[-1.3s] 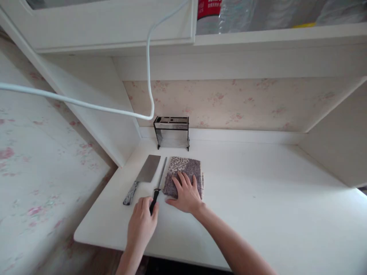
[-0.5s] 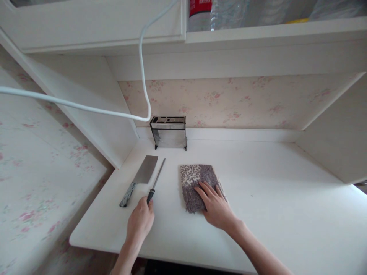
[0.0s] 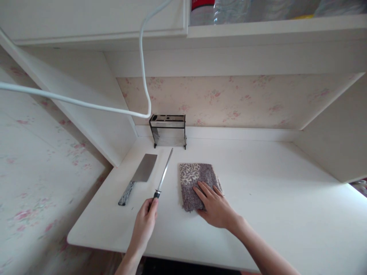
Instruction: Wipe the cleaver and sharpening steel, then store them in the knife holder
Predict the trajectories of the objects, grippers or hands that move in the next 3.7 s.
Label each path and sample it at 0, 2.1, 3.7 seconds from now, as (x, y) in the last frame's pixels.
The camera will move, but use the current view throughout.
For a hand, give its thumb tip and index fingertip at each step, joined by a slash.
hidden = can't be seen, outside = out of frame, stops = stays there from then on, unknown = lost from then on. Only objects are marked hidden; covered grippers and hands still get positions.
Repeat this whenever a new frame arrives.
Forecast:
black-handled sharpening steel: (160, 186) (204, 190) (203, 210)
gray-brown patterned towel: (199, 186) (209, 205) (212, 194)
left hand: (157, 200)/(158, 206) (198, 219)/(196, 232) (197, 226)/(201, 214)
right hand: (200, 211)/(194, 188) (209, 196)/(205, 202) (218, 176)/(203, 176)

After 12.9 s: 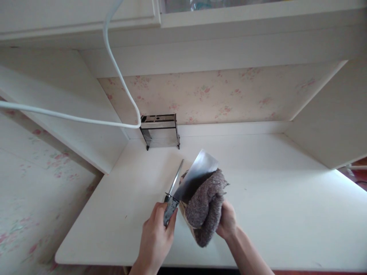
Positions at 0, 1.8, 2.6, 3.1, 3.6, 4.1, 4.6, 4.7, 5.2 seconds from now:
steel cleaver with marbled handle: (190, 180) (186, 191) (191, 210) (201, 190) (209, 174) (189, 181) (168, 188) (165, 179) (158, 179)
gray-brown patterned towel: (204, 205) (201, 209) (214, 183) (253, 176) (207, 206) (216, 182) (240, 188) (240, 197) (282, 203)
left hand: (174, 212)/(171, 209) (186, 227)/(190, 241) (184, 237)/(191, 253) unknown
right hand: (213, 193)/(207, 193) (207, 203)/(204, 196) (215, 173)/(214, 168) (265, 164)/(257, 162) (212, 195)/(208, 189) (217, 168)/(212, 167) (248, 173)/(240, 173) (244, 182)/(237, 183) (284, 186)/(277, 191)

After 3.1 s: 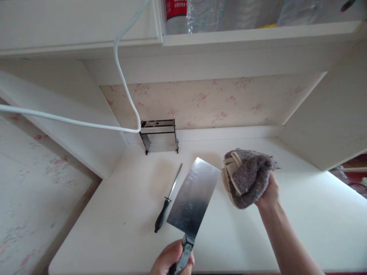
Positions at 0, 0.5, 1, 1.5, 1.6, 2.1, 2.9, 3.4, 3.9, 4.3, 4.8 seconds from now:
steel cleaver with marbled handle: (200, 194) (207, 178) (188, 185) (168, 192) (165, 183) (157, 184) (159, 186) (161, 186) (166, 188) (164, 190) (163, 195)
black-handled sharpening steel: (170, 196) (170, 196) (170, 196) (170, 196) (170, 196) (170, 196) (170, 196) (170, 196) (174, 198) (176, 199) (177, 207)
gray-brown patterned towel: (247, 177) (206, 208) (214, 184) (235, 189) (236, 198) (275, 203) (255, 186) (257, 192) (260, 195) stops
right hand: (260, 166)/(252, 165) (211, 197)/(206, 192) (214, 171)/(210, 170) (244, 176)/(237, 176) (241, 184)/(234, 186) (279, 188)/(273, 193) (273, 182)/(261, 175) (293, 184)/(287, 185) (292, 186)/(309, 181) (182, 219)/(178, 212) (171, 230)/(172, 234)

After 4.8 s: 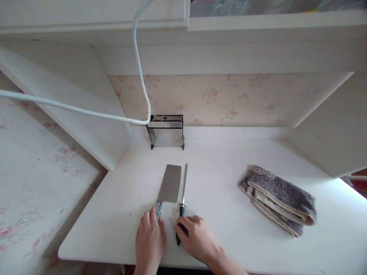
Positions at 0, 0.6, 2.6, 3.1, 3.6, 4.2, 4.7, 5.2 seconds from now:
metal knife holder with black trim: (166, 131) (166, 131) (184, 132) (217, 151) (223, 156) stops
left hand: (158, 217)/(154, 209) (150, 192)/(147, 186) (164, 127)/(169, 123) (195, 141)/(198, 135) (202, 150)/(205, 142) (168, 181)/(171, 178) (161, 214)/(157, 206) (157, 215)/(156, 210)
right hand: (178, 225)/(178, 229) (192, 209)/(189, 214) (205, 124)/(201, 119) (249, 145)/(245, 140) (261, 156)/(256, 149) (263, 172)/(266, 170) (208, 206)/(207, 211) (194, 222)/(193, 226)

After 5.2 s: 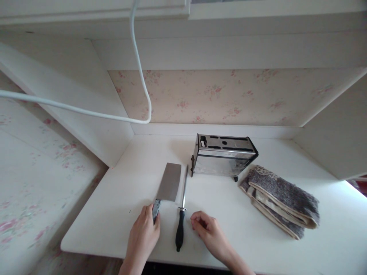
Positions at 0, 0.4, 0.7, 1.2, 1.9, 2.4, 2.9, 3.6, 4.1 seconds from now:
steel cleaver with marbled handle: (167, 188) (160, 184) (148, 175) (205, 173) (255, 137) (254, 127) (244, 137) (239, 141) (237, 143)
left hand: (156, 213)/(155, 207) (145, 203)/(140, 198) (134, 186)/(124, 186) (171, 186)/(158, 184) (264, 119)/(249, 121) (281, 81)/(259, 85) (258, 113)/(255, 105) (255, 136)/(243, 130) (227, 134)/(220, 136)
right hand: (192, 221)/(191, 225) (194, 221)/(193, 225) (195, 221)/(194, 225) (196, 223)/(193, 227) (195, 227)/(192, 230) (195, 226)/(192, 229) (197, 226)/(193, 229) (196, 227)/(192, 229) (189, 240)/(180, 227)

